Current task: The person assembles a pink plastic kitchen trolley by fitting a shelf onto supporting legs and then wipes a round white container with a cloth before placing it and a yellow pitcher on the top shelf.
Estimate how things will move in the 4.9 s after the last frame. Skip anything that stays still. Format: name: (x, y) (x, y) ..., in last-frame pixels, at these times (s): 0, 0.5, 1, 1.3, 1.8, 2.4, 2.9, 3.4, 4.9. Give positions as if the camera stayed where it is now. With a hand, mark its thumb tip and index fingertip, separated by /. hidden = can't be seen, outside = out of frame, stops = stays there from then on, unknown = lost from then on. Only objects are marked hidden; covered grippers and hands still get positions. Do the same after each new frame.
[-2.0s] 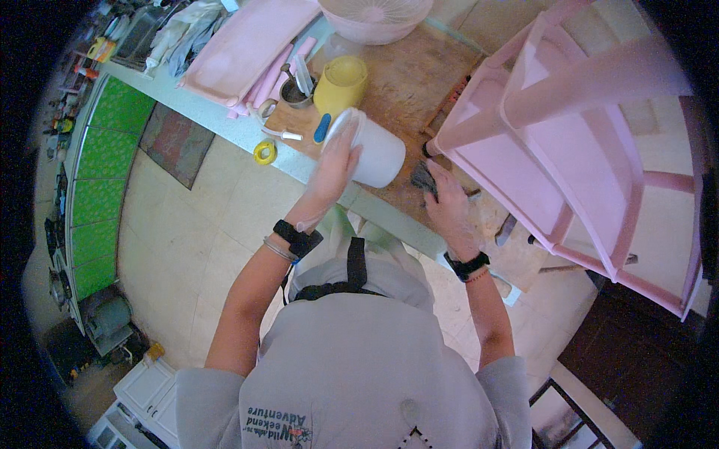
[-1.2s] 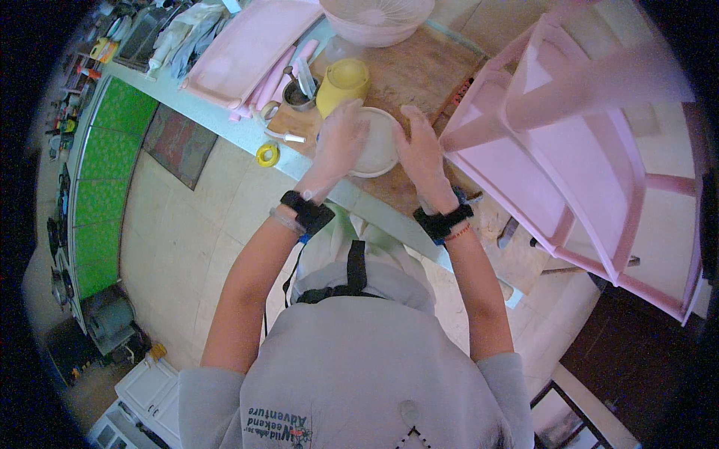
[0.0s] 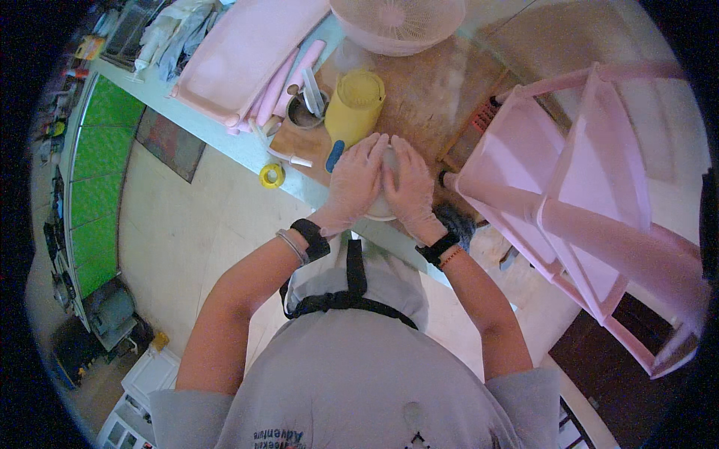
round white lidded container: (384, 183) (383, 185) (382, 188) (380, 195) (378, 201) (386, 197) (390, 203) (391, 199) hidden
left hand: (379, 164)/(383, 133) (376, 165)/(382, 135) (377, 168)/(385, 136) (375, 160)/(374, 145) (379, 159)/(380, 154) (381, 159)/(377, 155) (382, 158)/(380, 160) (379, 157)/(377, 158) (352, 182)/(367, 188)
right hand: (385, 165)/(398, 136) (388, 168)/(399, 139) (389, 170)/(398, 138) (396, 167)/(399, 147) (404, 162)/(404, 157) (394, 139)/(396, 148) (387, 132)/(391, 146) (382, 134)/(390, 141) unknown

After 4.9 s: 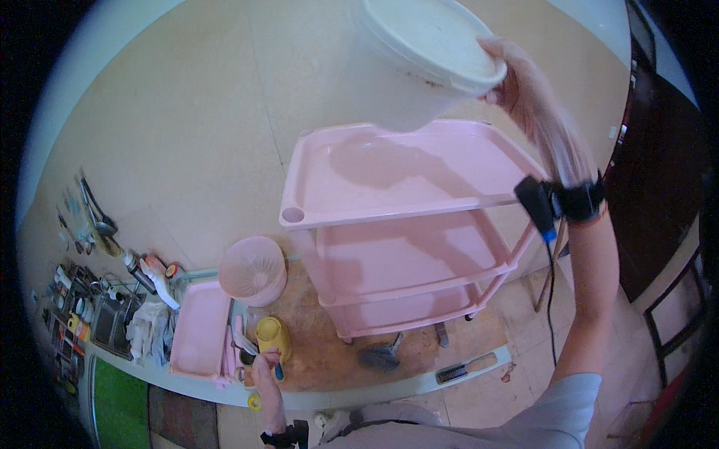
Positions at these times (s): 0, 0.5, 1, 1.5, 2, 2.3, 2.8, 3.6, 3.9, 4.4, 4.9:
round white lidded container: (418, 62) (470, 130) (478, 137) (479, 123) (476, 121) (458, 135) stops
yellow pitcher-like tool with blue handle: (273, 338) (273, 338) (273, 338) (273, 338) (273, 338) (273, 338) (273, 338) (272, 343) (286, 328) (355, 345) (372, 321)
left hand: (259, 356)/(275, 360) (267, 358)/(281, 360) (307, 338)/(300, 323) (339, 307)/(327, 289) (343, 308)/(329, 292) (337, 312)/(323, 296) (322, 349)/(307, 338) (285, 360)/(275, 357) (292, 360)/(282, 360) (325, 372)/(317, 359) (350, 361)/(345, 345)
right hand: (480, 45)/(463, 55) (494, 98)/(501, 109) (490, 133)/(487, 111) (503, 108)/(503, 108) (503, 116)/(496, 100) (467, 161)/(456, 128) (447, 279)/(439, 264) (418, 337)/(418, 334) (409, 338)/(408, 334) (349, 368)/(342, 345) (374, 363)/(383, 309)

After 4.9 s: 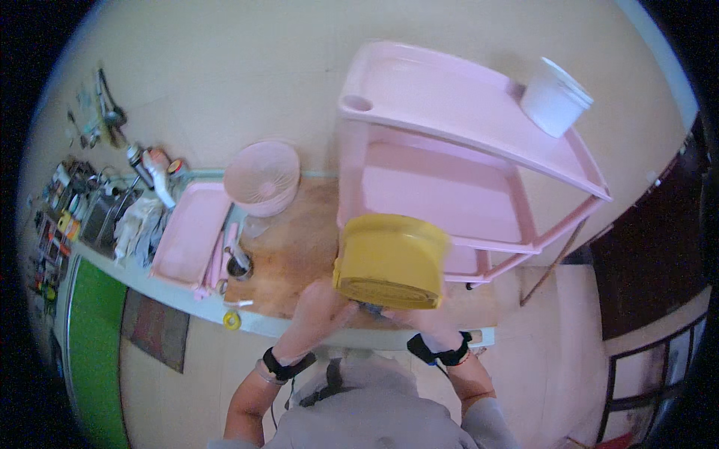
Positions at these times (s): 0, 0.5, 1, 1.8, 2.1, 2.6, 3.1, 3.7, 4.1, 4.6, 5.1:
yellow pitcher-like tool with blue handle: (391, 262) (553, 54) (532, 104) (511, 106) (506, 97) stops
left hand: (352, 300)/(352, 281) (356, 236)/(337, 206) (355, 227)/(340, 199) (351, 231)/(337, 200) (351, 232)/(336, 199) (349, 229)/(333, 201) (354, 230)/(347, 204) (315, 282)/(307, 263) (252, 308)/(246, 296) (244, 287)/(239, 279) (248, 277)/(240, 270)
right hand: (381, 310)/(405, 252) (584, 90)/(589, 66) (567, 96)/(553, 97) (540, 154)/(537, 129) (527, 140)/(525, 117) (523, 141)/(517, 122) (557, 133)/(551, 118) (398, 248)/(405, 219) (349, 213)/(365, 199) (363, 215)/(383, 206) (364, 217)/(384, 208)

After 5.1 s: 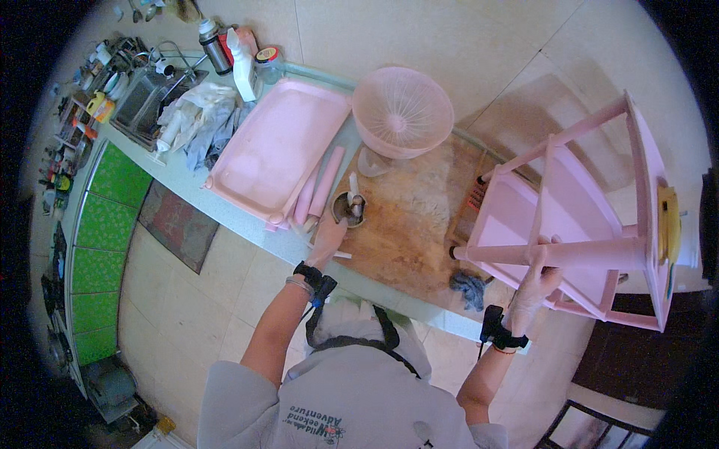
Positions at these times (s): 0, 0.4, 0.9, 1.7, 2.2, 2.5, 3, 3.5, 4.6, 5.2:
metal plunger mold with white scoop: (349, 208) (377, 214) (437, 281) (482, 300) (496, 305) (616, 314) (691, 292) (668, 282) (676, 264) (698, 215)
left hand: (345, 216)/(334, 202) (358, 217)/(356, 209) (414, 274)/(414, 264) (459, 295)/(464, 273) (476, 301)/(480, 283) (481, 289)/(479, 273) (480, 283)/(479, 261) (503, 276)/(507, 246) (506, 263)/(509, 228) (510, 250)/(512, 222)
right hand: (541, 245)/(550, 238) (537, 248)/(545, 238) (494, 285)/(508, 258) (490, 319)/(494, 305) (493, 329)/(498, 319) (614, 332)/(624, 330) (683, 312)/(690, 306) (672, 293)/(673, 289) (678, 278)/(678, 274) (701, 238)/(702, 233)

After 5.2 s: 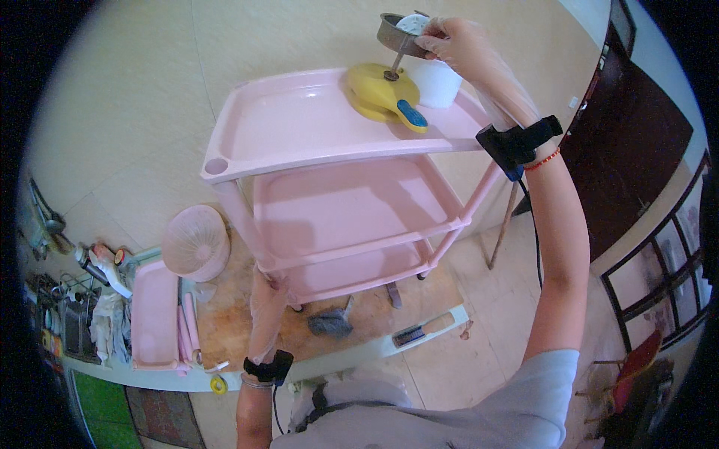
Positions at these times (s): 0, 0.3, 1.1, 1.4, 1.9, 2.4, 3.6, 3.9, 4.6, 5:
metal plunger mold with white scoop: (404, 35) (422, 27) (458, 95) (463, 99) (454, 117) (452, 112) (451, 110) (418, 109) stops
left hand: (284, 276)/(267, 257) (285, 275)/(270, 263) (283, 276)/(267, 263) (283, 277)/(269, 264) (283, 276)/(270, 263) (282, 276)/(268, 263) (286, 276)/(271, 266) (283, 276)/(268, 266) (276, 306)/(272, 300) (240, 340)/(235, 333)
right hand: (422, 38)/(427, 34) (437, 29)/(440, 28) (477, 107)/(479, 105) (482, 101)/(482, 98) (472, 130)/(474, 126) (470, 124)/(470, 120) (479, 112)/(477, 106) (491, 114)/(487, 111) (269, 264)/(272, 257) (270, 258)/(277, 248)

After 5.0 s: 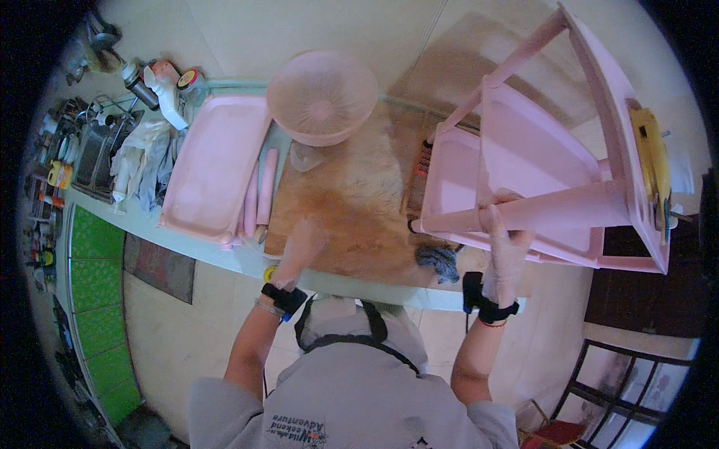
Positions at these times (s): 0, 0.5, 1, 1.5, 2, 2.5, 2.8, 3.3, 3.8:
translucent plastic funnel: (306, 156) (301, 158) (332, 190) (382, 225) (340, 317) (251, 440) outside outside outside
left hand: (325, 233)/(320, 221) (315, 173)/(318, 161) (326, 215)/(330, 212) (370, 261)/(378, 262) (351, 346)/(356, 343) outside outside outside outside
right hand: (488, 205)/(496, 197) (497, 204)/(506, 199) (492, 208)/(500, 194) (511, 248)/(514, 235) (348, 310)/(336, 287) (245, 420)/(239, 414) (206, 448)/(206, 443) outside outside

